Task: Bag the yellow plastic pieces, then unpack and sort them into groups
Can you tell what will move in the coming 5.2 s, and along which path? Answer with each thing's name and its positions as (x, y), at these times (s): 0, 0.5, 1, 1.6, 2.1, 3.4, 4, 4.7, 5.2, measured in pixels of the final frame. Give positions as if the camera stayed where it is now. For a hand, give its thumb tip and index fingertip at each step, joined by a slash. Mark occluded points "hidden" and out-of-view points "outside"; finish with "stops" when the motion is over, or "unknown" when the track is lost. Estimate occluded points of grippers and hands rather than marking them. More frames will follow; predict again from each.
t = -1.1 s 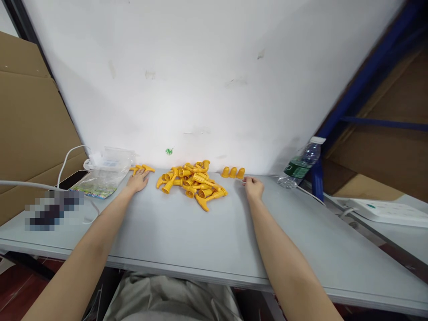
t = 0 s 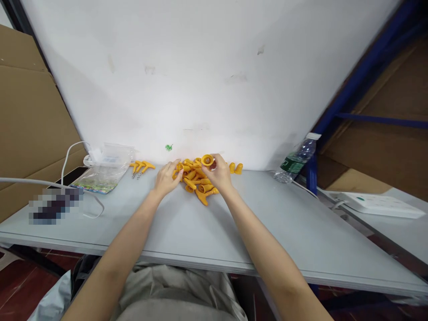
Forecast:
yellow T-handle corkscrew: hidden (179, 165) (182, 172) (181, 174) hidden hidden (154, 166) (150, 166) (143, 165)
yellow plastic cap: (208, 160) (199, 171) (196, 175) (193, 175) (193, 174) (244, 174) (249, 173) (246, 169) (245, 169)
right hand: (202, 165)/(203, 160) (193, 169)/(194, 167) (194, 176)/(191, 174) (195, 175)/(190, 173) (201, 173)/(193, 170) (239, 179)/(238, 177) (241, 179)/(241, 175) (240, 175)/(239, 171) (243, 176)/(242, 172)

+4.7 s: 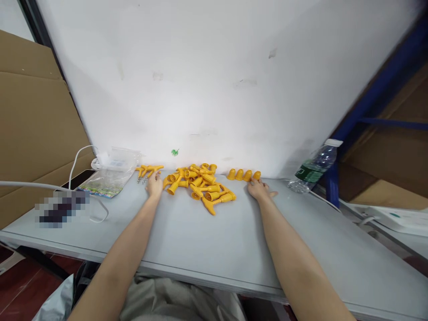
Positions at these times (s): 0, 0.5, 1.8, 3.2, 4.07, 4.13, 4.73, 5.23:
yellow T-handle corkscrew: hidden hidden hidden (180, 172) (182, 174) (182, 175) (186, 185) (181, 177)
yellow plastic cap: hidden hidden (204, 170) (195, 175) (197, 174) (197, 175) (200, 177) (196, 176)
left hand: (157, 177)/(161, 172) (151, 180)/(156, 172) (168, 169)/(174, 166) (178, 177)/(184, 170) (180, 180)/(184, 171) (180, 180)/(185, 171) (191, 182)/(189, 184) (185, 180)/(185, 177)
right hand: (249, 183)/(249, 178) (253, 184)/(252, 179) (204, 172)/(202, 171) (194, 174)/(191, 171) (202, 177)/(194, 173) (200, 178)/(193, 174) (207, 175)/(199, 176) (200, 179)/(195, 177)

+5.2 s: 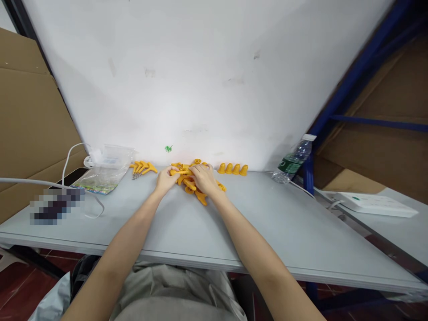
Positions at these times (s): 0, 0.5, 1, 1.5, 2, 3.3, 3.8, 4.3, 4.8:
yellow T-handle corkscrew: (175, 172) (165, 163) (159, 165) (154, 160) (147, 163) (146, 168) stops
yellow plastic cap: (189, 170) (233, 166) (232, 175) (229, 176) (226, 173) stops
yellow T-handle corkscrew: hidden hidden hidden hidden hidden hidden (201, 195) (200, 188) (177, 169)
yellow plastic cap: hidden (218, 189) (218, 189) (218, 189) (218, 189) (218, 189) (218, 188) (219, 179) (191, 172)
left hand: (179, 174)/(179, 172) (165, 166)/(163, 167) (165, 167)/(165, 163) (161, 163)/(156, 156) (152, 168)/(153, 163) (149, 174)/(151, 168) (147, 175)/(150, 169) (169, 163)/(172, 157) (175, 173)/(177, 165)
right hand: (193, 173)/(188, 172) (227, 166)/(231, 164) (227, 176)/(228, 175) (226, 177)/(223, 177) (226, 177)/(223, 178) (223, 168)/(221, 176) (217, 194)/(213, 187) (218, 183)/(214, 178) (193, 176)/(191, 171)

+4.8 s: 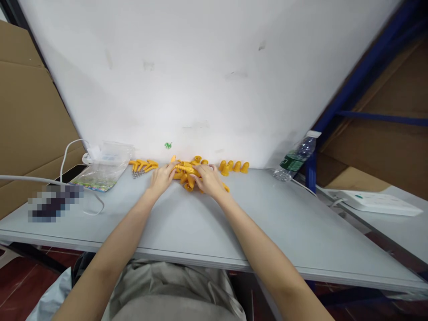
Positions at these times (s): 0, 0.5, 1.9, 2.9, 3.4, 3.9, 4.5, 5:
yellow T-handle corkscrew: (177, 167) (175, 166) (150, 160) (144, 163) stops
yellow plastic cap: (191, 169) (190, 168) (234, 175) (232, 171) stops
left hand: (174, 170)/(177, 163) (176, 172)/(177, 166) (159, 168)/(153, 157) (148, 172)/(150, 166) (145, 171)/(148, 165) (143, 170)/(144, 163) (126, 169)/(116, 161) (102, 169)/(85, 165)
right hand: (193, 173)/(191, 168) (196, 173)/(191, 167) (231, 178)/(229, 174) (231, 179)/(229, 175) (231, 179)/(229, 175) (231, 179)/(229, 175) (233, 178)/(230, 175) (234, 177)/(231, 175)

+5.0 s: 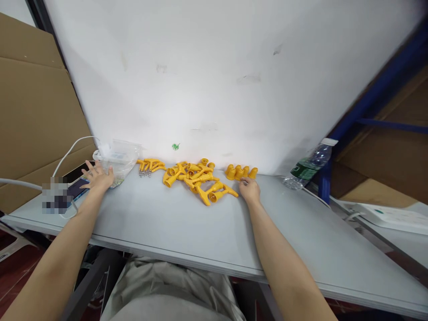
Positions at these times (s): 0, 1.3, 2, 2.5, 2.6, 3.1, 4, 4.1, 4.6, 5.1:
yellow T-handle corkscrew: (229, 190) (228, 170) (186, 174) (186, 177) (186, 177) (186, 176) (165, 163) (162, 160) (147, 160) (152, 159)
yellow plastic cap: (215, 196) (228, 180) (198, 176) (199, 177) (199, 176) (199, 174) (256, 179) (250, 178) (246, 175) (246, 175)
left hand: (111, 165)/(95, 161) (181, 172)/(185, 163) (186, 176)/(188, 169) (186, 177)/(188, 171) (187, 177)/(188, 172) (186, 177)/(188, 171) (167, 170)/(171, 164) (166, 171)/(167, 160) (155, 168)/(154, 158) (153, 168)/(158, 161)
right hand: (241, 182)/(238, 179) (226, 181)/(223, 178) (203, 177)/(197, 175) (204, 177)/(198, 174) (206, 176)/(200, 174) (204, 176)/(198, 170) (253, 181)/(256, 177) (251, 183)/(254, 178) (245, 184)/(243, 180) (245, 184)/(243, 181)

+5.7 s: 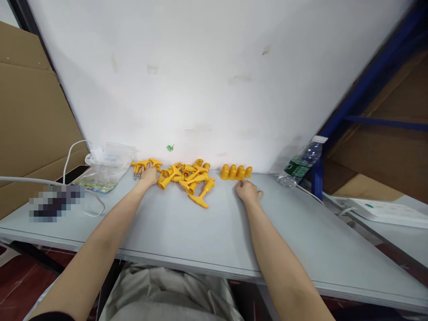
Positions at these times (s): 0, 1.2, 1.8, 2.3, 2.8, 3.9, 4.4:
yellow T-handle corkscrew: (199, 201) (196, 195) (177, 179) (178, 177) (176, 180) (147, 162) (138, 159)
yellow plastic cap: (209, 185) (208, 184) (193, 180) (194, 178) (193, 179) (249, 178) (248, 176)
left hand: (157, 176)/(158, 168) (168, 172)/(172, 168) (175, 179)/(178, 171) (177, 179)/(180, 171) (177, 182)/(180, 175) (157, 171)/(155, 160) (143, 167)/(146, 160)
right hand: (240, 184)/(239, 183) (210, 186)/(202, 184) (192, 183)/(189, 177) (195, 181)/(192, 176) (198, 180)/(192, 176) (249, 184)/(251, 181) (244, 184)/(241, 180)

